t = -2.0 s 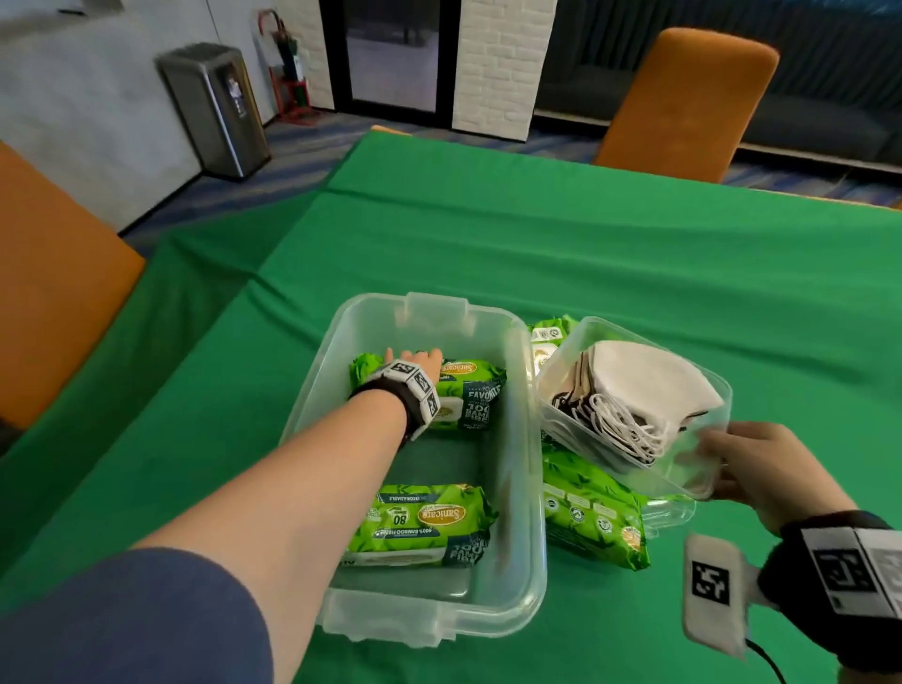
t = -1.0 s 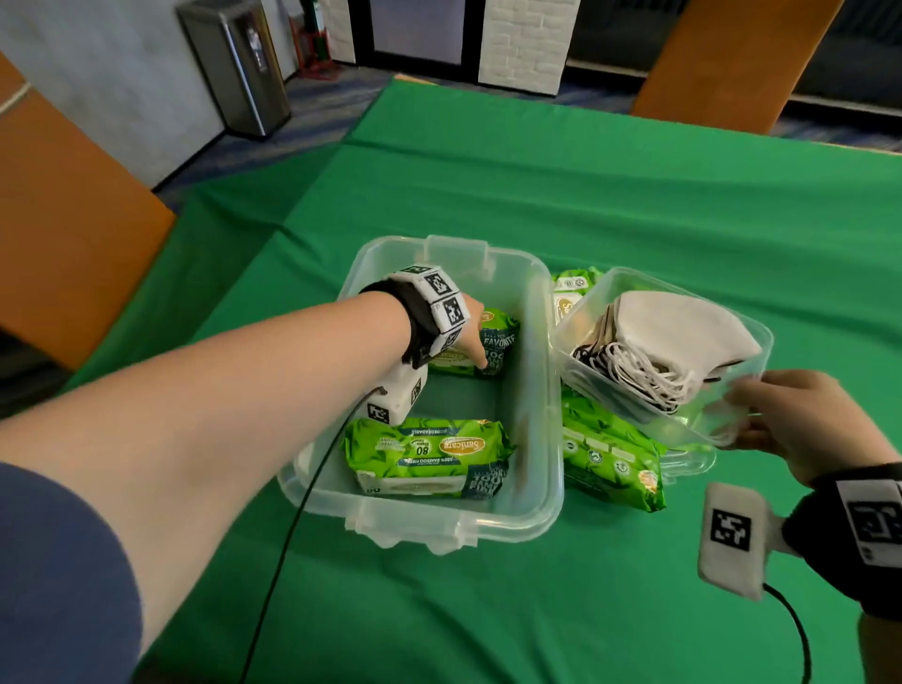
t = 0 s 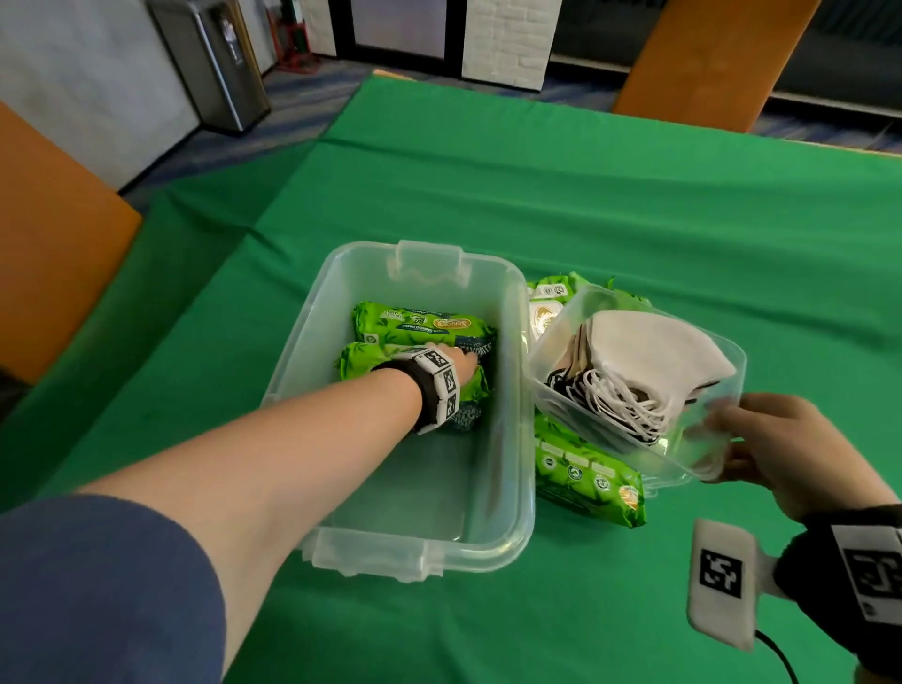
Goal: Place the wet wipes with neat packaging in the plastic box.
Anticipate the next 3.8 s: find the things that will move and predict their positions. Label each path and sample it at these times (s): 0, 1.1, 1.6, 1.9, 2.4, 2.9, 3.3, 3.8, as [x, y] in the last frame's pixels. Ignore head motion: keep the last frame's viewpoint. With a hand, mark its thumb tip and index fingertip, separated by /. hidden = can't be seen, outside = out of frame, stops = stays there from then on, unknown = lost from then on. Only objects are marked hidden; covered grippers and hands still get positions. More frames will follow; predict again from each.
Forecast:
small clear tub of face masks: [638, 381] [639, 377] hidden hidden hidden hidden hidden [436, 321]
large green wet wipes pack: [409, 374] [427, 384] [397, 396] stops
left hand: [449, 380]/[455, 365] [437, 403]/[483, 338] unknown

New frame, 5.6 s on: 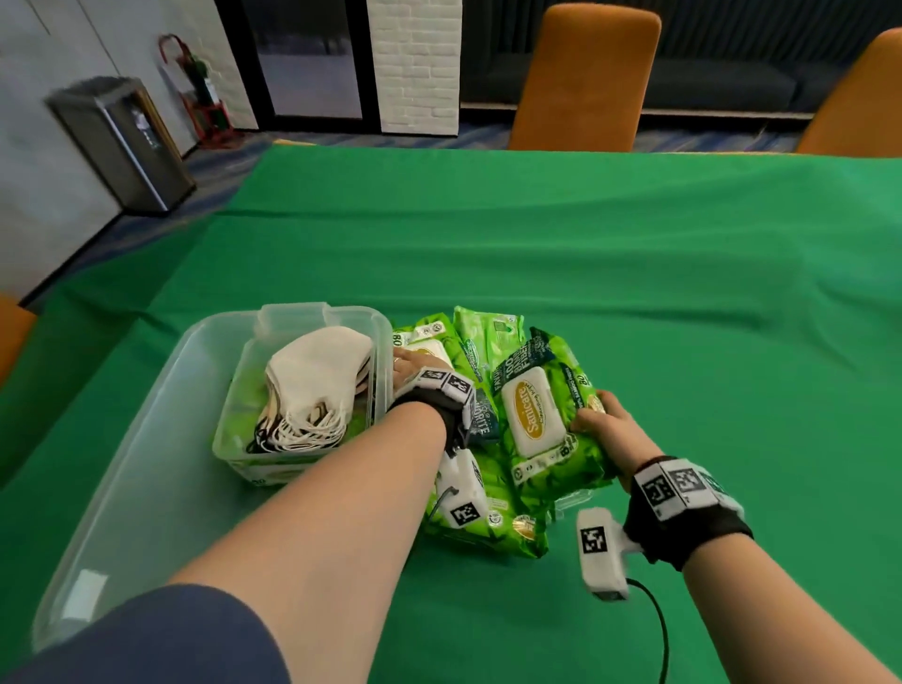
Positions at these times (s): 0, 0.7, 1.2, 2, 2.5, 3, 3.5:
large green wet wipes pack: [440, 360] [476, 365] [461, 335] [185, 495] [207, 546] [268, 553] [253, 571]
large green wet wipes pack: [547, 416] [566, 427] [556, 440] [347, 482] [380, 479] [368, 482] [385, 469]
left hand: [449, 378]/[393, 354] [498, 372]/[469, 368] [483, 296]/[424, 316] [266, 453]/[249, 386] [297, 462]/[299, 402] [271, 529]/[305, 461] [310, 539]/[312, 502]
right hand: [566, 419]/[575, 399] [562, 433]/[593, 417] [556, 434]/[580, 415] [402, 419]/[471, 391] [440, 422]/[518, 404] [412, 438]/[500, 400] [438, 435]/[507, 398]

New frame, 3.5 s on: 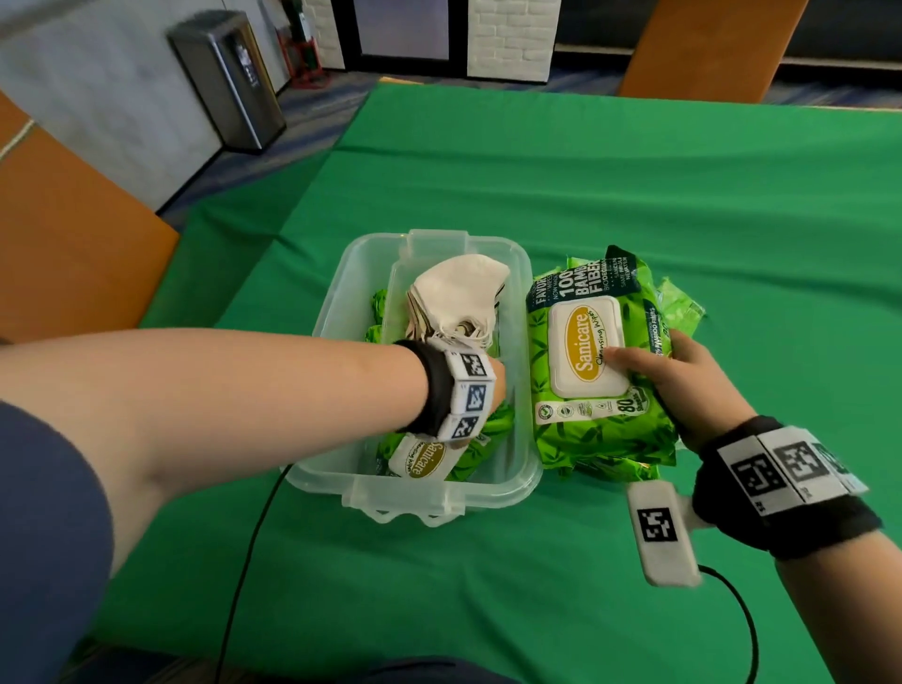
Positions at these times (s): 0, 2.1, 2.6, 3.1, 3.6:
large green wet wipes pack: [444, 440] [441, 425] [461, 407] [449, 400] [449, 400]
large green wet wipes pack: [598, 360] [602, 371] [607, 378] [648, 330] [441, 308]
left hand: [463, 432]/[460, 404] [432, 409]/[444, 375] [460, 389]/[456, 378] [486, 364]/[466, 380] [437, 373]/[402, 276]
right hand: [601, 353]/[654, 333] [607, 365]/[650, 333] [613, 375]/[652, 342] [654, 332]/[689, 282] [472, 315]/[566, 159]

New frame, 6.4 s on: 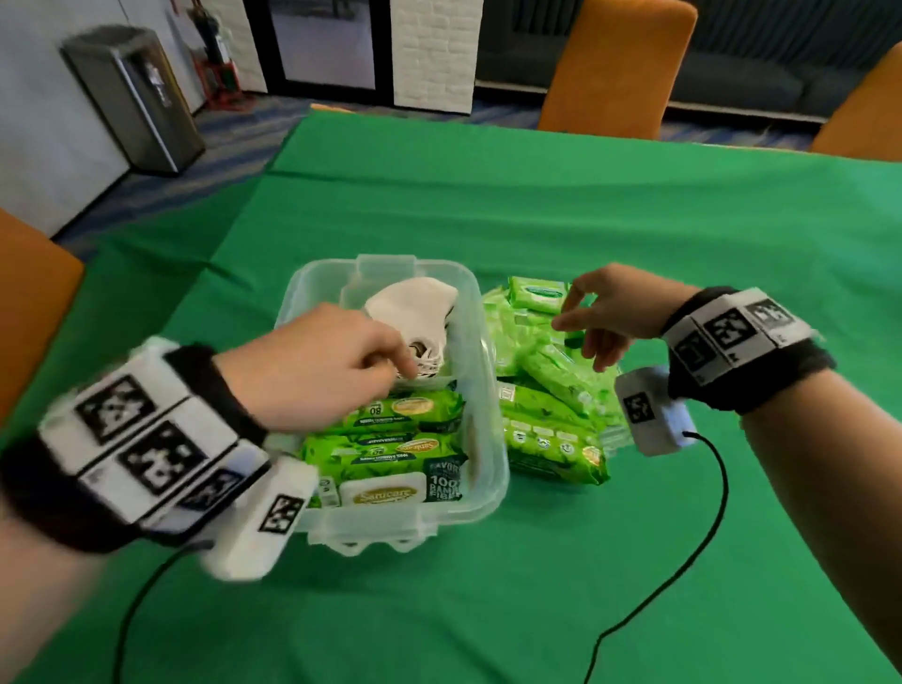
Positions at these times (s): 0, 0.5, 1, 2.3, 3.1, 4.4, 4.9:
large green wet wipes pack: [550, 440] [583, 437] [603, 435] [296, 314] hidden hidden hidden

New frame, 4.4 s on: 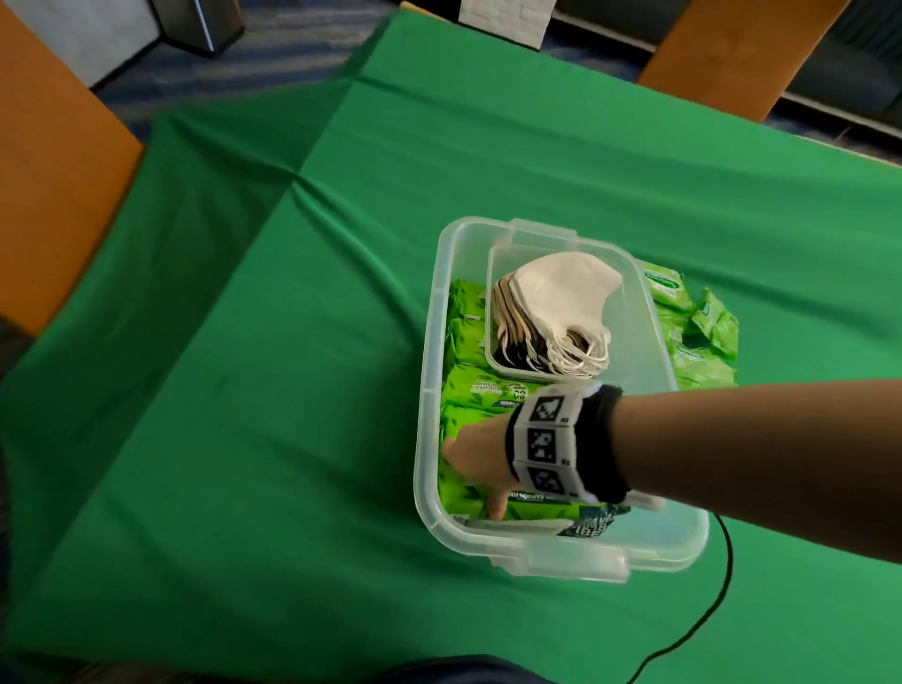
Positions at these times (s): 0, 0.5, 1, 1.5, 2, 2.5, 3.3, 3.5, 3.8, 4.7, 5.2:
large clear plastic box: [552, 399] [552, 399] [552, 399] [549, 369] [546, 340] [543, 311] stops
small light green wipes pack: [702, 369] [702, 369] [702, 369] [702, 369] [702, 369] [702, 369] [733, 372] [715, 370] [688, 374] [691, 427] hidden
small light green wipes pack: [738, 408] [738, 408] [738, 408] [738, 408] [738, 408] [738, 408] [738, 408] [738, 408] [724, 386] [762, 394] [713, 400]

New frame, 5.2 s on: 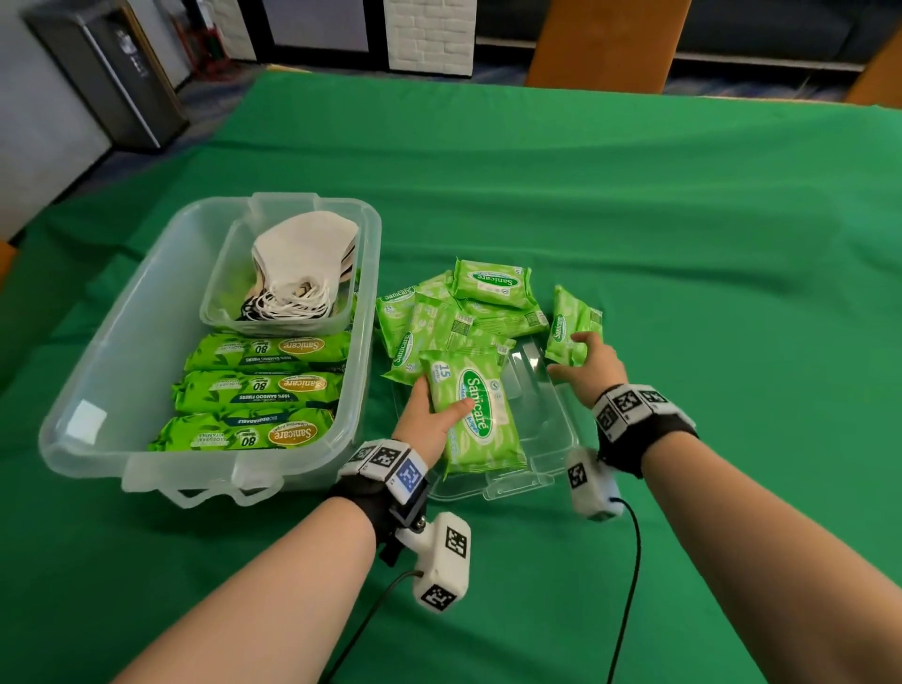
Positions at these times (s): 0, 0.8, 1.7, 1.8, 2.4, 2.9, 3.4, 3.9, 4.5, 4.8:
small light green wipes pack: [475, 409] [465, 385] hidden hidden hidden hidden hidden hidden hidden hidden
small light green wipes pack: [572, 326] [565, 302] [448, 401] [449, 398] [460, 396] [462, 398] [474, 424] [466, 407] [463, 392] hidden
small light green wipes pack: [506, 320] [506, 320] [496, 343] [502, 345] [513, 365] [517, 359] [508, 370] [542, 394] [513, 399] [509, 412]
left hand: [484, 396]/[434, 364] [466, 374]/[463, 345] [445, 385]/[374, 322] [443, 381]/[369, 322] [445, 371]/[444, 343] [477, 388]/[449, 357] [473, 386]/[454, 359] [475, 388]/[454, 364] [506, 378]/[477, 355] [505, 411]/[446, 311]
right hand: [548, 367]/[572, 337] [600, 316]/[594, 294] [480, 370]/[495, 369] [499, 356]/[509, 347] [517, 381]/[534, 361] [526, 354]/[557, 302] [512, 381]/[544, 295] [540, 376]/[539, 382] [523, 374]/[517, 376] [512, 443]/[512, 365]

